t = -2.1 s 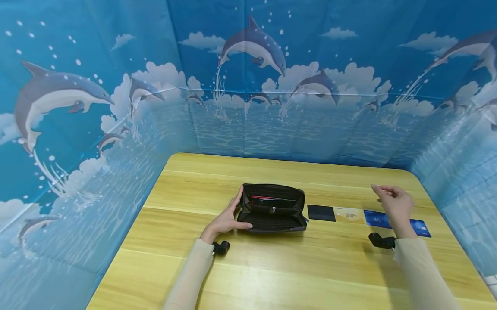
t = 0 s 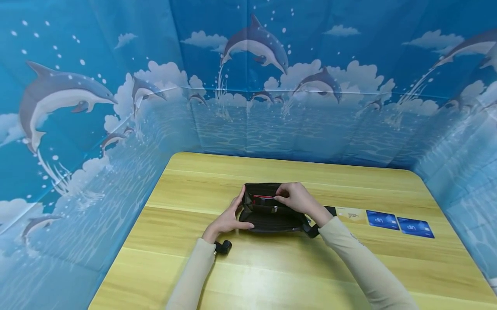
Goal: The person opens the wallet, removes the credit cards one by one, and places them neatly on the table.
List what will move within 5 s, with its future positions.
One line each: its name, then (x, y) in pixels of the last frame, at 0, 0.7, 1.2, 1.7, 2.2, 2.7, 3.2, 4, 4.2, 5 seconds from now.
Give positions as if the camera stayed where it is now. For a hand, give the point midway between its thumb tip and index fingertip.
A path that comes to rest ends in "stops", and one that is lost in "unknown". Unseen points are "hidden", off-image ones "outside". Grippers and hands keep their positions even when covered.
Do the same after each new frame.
right hand: (282, 198) (284, 199) (285, 200) (283, 201) (282, 204) (280, 203) (279, 208) stops

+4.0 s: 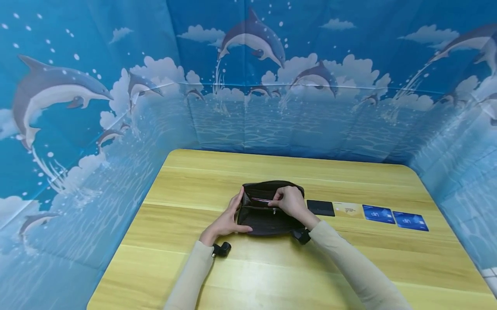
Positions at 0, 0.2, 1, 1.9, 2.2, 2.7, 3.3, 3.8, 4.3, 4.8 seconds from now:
red card with black stripe: (262, 201) (263, 201) (262, 198) (262, 194) (262, 193) (263, 192) (271, 195) (271, 193) (276, 191) (299, 185)
right hand: (279, 204) (279, 205) (279, 202) (279, 196) (279, 194) (279, 192) (281, 189) (284, 187) (290, 187) (315, 184)

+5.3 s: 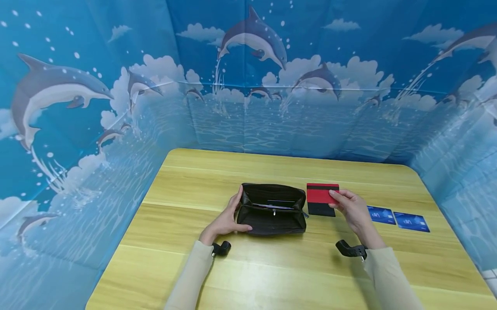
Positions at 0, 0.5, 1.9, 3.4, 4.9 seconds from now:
red card with black stripe: (322, 193) (328, 204) (323, 226) (321, 227) (325, 229)
right hand: (339, 193) (344, 204) (340, 228) (342, 229) (296, 202)

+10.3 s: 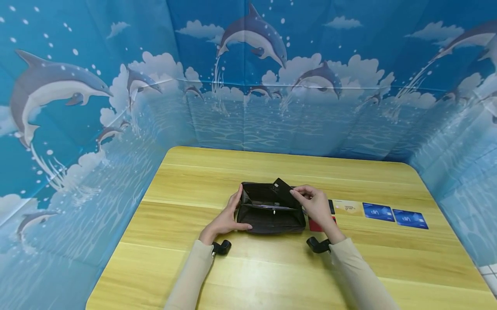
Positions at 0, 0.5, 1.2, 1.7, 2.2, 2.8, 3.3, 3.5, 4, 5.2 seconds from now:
black zip wallet: (271, 208) (270, 208) (271, 208) (271, 205) (272, 196) (272, 197) (272, 198) (272, 200) (272, 204) hidden
black VIP chip card: (284, 192) (287, 194) (296, 193) (309, 192) (319, 195) (327, 196) (347, 205) (352, 213) (355, 224) (354, 226)
right hand: (299, 192) (302, 189) (312, 187) (326, 190) (335, 191) (341, 196) (364, 208) (369, 213) (372, 221) (370, 228)

